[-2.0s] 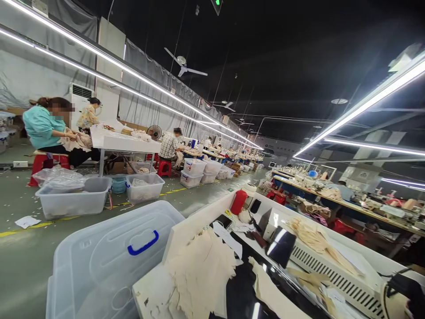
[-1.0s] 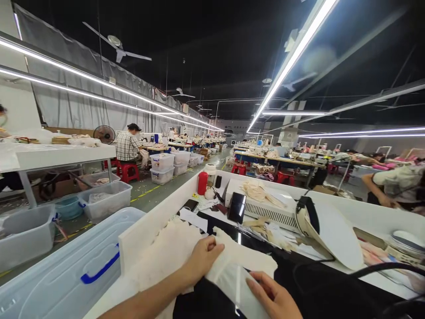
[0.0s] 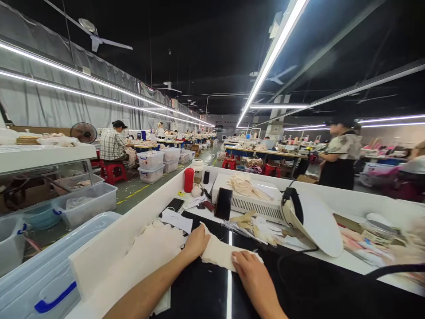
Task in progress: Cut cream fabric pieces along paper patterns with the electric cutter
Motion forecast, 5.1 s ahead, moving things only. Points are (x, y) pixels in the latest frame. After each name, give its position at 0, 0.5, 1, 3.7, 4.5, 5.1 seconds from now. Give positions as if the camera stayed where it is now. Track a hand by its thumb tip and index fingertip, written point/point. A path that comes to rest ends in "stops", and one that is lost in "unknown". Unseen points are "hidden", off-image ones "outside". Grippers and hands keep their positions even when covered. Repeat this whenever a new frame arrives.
cream fabric piece with paper pattern: hidden (165, 248) (152, 263) outside outside outside
left hand: (211, 235)/(206, 231) (181, 228)/(183, 226) (148, 245)/(144, 252) outside (204, 296)/(205, 307) outside

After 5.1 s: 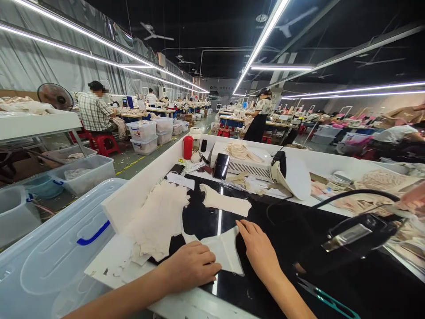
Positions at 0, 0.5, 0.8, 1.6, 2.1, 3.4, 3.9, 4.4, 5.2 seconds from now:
black electric cutter: (345, 241) (345, 241) (345, 241) (345, 241) (343, 231) (316, 261) (311, 257) (306, 256) (306, 257)
left hand: (217, 277)/(217, 268) (226, 280)/(230, 266) (219, 274)/(225, 270) (215, 272)/(219, 268) (217, 272)/(219, 268) (230, 278)/(227, 287) (227, 281)/(230, 285) (232, 284)/(233, 287) (231, 273)/(234, 280)
right hand: (252, 238)/(234, 223) (240, 253)/(224, 242) (231, 253)/(222, 244) unknown

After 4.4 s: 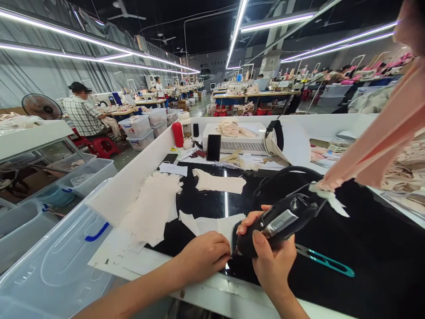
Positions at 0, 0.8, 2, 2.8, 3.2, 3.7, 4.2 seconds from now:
left hand: (228, 257)/(230, 260) (227, 248)/(230, 254) (223, 253)/(230, 253) (226, 254)/(230, 252) (222, 254)/(230, 252) stops

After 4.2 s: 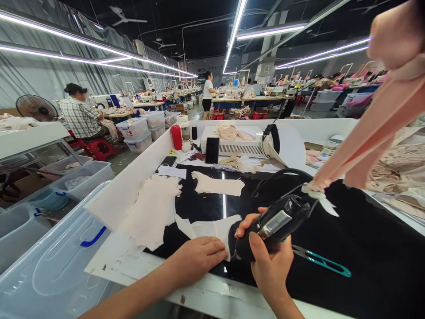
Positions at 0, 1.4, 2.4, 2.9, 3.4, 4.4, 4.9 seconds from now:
black electric cutter: (274, 226) (274, 226) (271, 224) (270, 222) (273, 231) (286, 202) (286, 201)
cream fabric piece with paper pattern: (211, 230) (209, 230) (208, 230) (209, 230) (210, 233) (203, 240) (202, 240)
left hand: (221, 257)/(230, 257) (218, 255)/(227, 256) (218, 256)/(227, 256) (217, 256)/(227, 256) (216, 260)/(227, 260) (241, 250)/(245, 246) (236, 253)/(243, 241)
right hand: (249, 227)/(260, 215) (248, 226)/(259, 215) (247, 224)/(258, 214) (245, 224)/(256, 213) (246, 231)/(258, 220) (263, 203)/(272, 199) (261, 202)/(273, 196)

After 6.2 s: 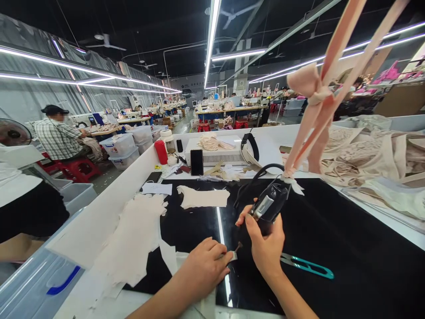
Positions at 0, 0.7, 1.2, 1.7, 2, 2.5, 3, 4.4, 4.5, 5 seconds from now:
black electric cutter: (264, 208) (269, 215) (272, 219) (269, 214) (262, 213) (269, 214) (268, 221) (278, 231) (280, 235) (281, 246)
cream fabric piece with paper pattern: (193, 262) (193, 263) (199, 268) (203, 269) (204, 269) (204, 268) (202, 269) (196, 264) stops
left hand: (229, 271)/(233, 255) (227, 270)/(233, 256) (218, 269)/(223, 266) (218, 268)/(224, 267) (218, 269)/(225, 266) (217, 268)/(224, 267) (218, 269)/(225, 267) (207, 280)/(220, 270) (206, 280)/(220, 271) (232, 312)/(228, 272)
right hand: (245, 212)/(252, 210) (246, 218)/(254, 212) (248, 221)/(259, 210) (246, 216)/(256, 205) (239, 216)/(250, 205) (246, 216)/(257, 205) (245, 224)/(256, 211) (250, 231)/(265, 220) (252, 234)/(267, 223) (249, 244)/(265, 232)

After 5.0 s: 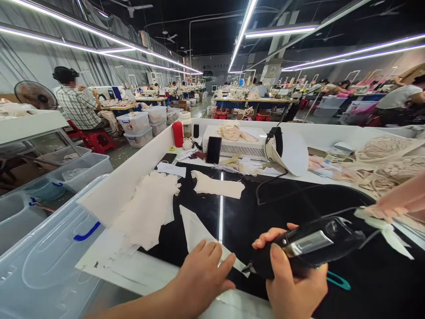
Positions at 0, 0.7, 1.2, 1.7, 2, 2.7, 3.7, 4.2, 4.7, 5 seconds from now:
black electric cutter: (307, 246) (300, 225) (300, 226) (293, 229) (288, 229) (276, 217) (270, 221) (265, 214) (264, 213) (275, 215)
left hand: (231, 290)/(233, 256) outside/(237, 263) outside/(238, 264) outside/(236, 266) outside/(237, 267) (231, 317)/(235, 268) (222, 298)/(226, 262) (222, 302)/(225, 264) (221, 301)/(225, 264) (208, 266)/(218, 255)
right hand: (269, 237)/(288, 229) (265, 222)/(282, 212) (264, 224)/(280, 213) (261, 224)/(276, 214) (257, 224)/(272, 215) (251, 215)/(262, 207) (244, 221)/(258, 212) (241, 215)/(253, 208) (240, 214)/(251, 208) (248, 214)/(261, 205)

